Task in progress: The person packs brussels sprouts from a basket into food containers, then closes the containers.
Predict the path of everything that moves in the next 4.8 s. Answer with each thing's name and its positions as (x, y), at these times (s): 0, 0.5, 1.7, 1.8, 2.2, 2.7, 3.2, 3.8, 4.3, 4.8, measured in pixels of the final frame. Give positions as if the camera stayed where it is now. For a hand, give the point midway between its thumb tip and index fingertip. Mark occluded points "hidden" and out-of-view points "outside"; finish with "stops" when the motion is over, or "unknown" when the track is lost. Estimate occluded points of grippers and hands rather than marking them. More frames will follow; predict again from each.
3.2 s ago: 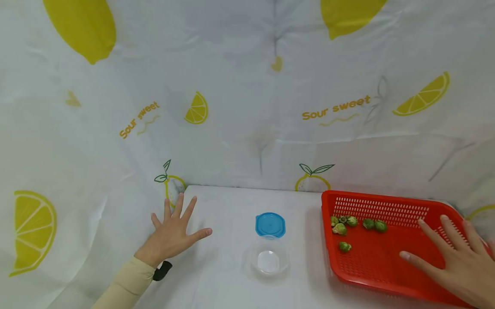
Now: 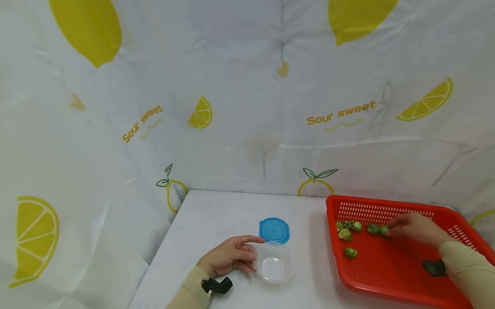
green brussels sprout: (385, 231) (385, 231) (383, 230) (377, 230) (338, 226) (283, 237) (269, 253) (266, 259) (266, 261) (270, 260)
right hand: (394, 233) (392, 235) (392, 232) (385, 231) (345, 230) (289, 240) (274, 256) (271, 263) stops

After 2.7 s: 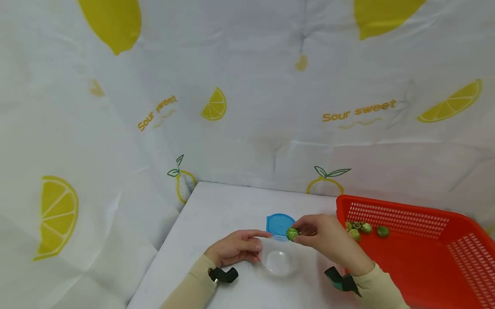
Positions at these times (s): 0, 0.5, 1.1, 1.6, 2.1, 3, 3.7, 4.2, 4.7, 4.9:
green brussels sprout: (292, 233) (276, 249) (274, 254) (273, 256) (277, 255) (283, 254) stops
right hand: (299, 237) (282, 252) (279, 258) (279, 260) (280, 258) (358, 225) (398, 229) (399, 233) (392, 232) (391, 232)

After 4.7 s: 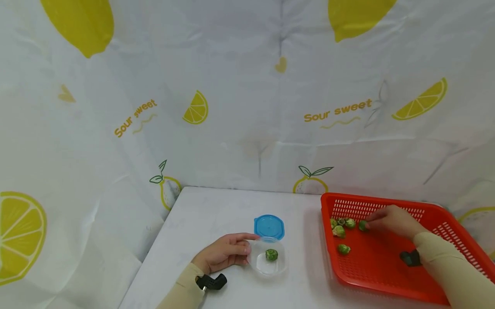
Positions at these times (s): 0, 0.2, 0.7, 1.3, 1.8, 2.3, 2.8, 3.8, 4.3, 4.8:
dark green brussels sprout: (363, 226) (362, 225) (361, 227) (369, 224) (368, 227) (331, 224) (297, 230) (262, 246) (260, 248) (260, 256)
right hand: (373, 226) (372, 225) (370, 226) (378, 224) (374, 226) (338, 226) (304, 232) (268, 248) stops

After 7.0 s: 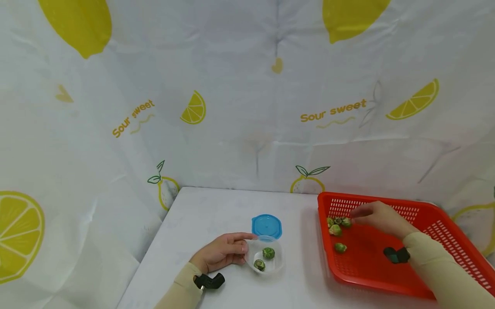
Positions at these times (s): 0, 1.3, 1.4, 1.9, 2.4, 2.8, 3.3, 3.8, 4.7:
pale green brussels sprout: (346, 222) (346, 222) (346, 222) (346, 223) (349, 223) (358, 222) (350, 220) (316, 219) (260, 241)
right hand: (358, 220) (355, 224) (356, 224) (355, 224) (358, 224) (366, 224) (358, 222) (323, 220) (266, 244)

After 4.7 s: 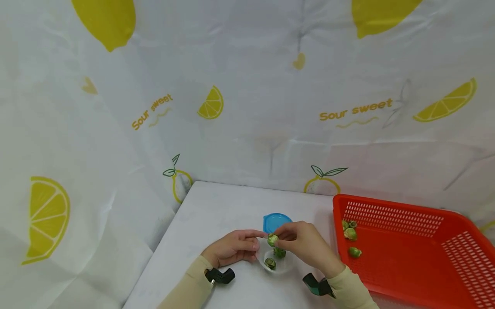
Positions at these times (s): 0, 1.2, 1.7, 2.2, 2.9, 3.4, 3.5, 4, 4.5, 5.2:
pale green brussels sprout: (273, 240) (269, 250) stops
bright green brussels sprout: (354, 252) (354, 252) (354, 252) (354, 252) (354, 252) (354, 252) (354, 252) (355, 252) (355, 251) (360, 242)
right hand: (279, 243) (277, 249) (278, 248) (309, 239) (364, 239) (363, 249) (362, 250) (361, 251) (361, 251) (367, 243)

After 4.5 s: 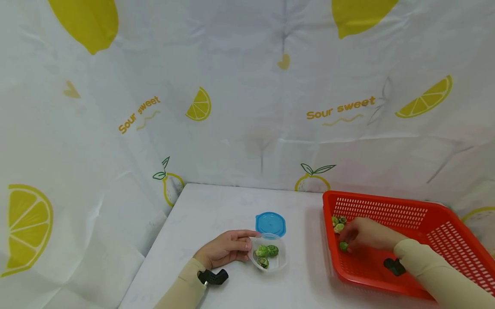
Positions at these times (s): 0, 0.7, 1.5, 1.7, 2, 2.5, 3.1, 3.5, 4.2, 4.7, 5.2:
bright green brussels sprout: (344, 246) (349, 237) (346, 224) (337, 219) (315, 217) (282, 228) (269, 247) (270, 249) (271, 251) (272, 260) (274, 264)
right hand: (350, 246) (356, 237) (354, 225) (344, 220) (321, 220) (287, 232) (276, 250) (276, 254) (278, 256) (278, 257) (287, 250)

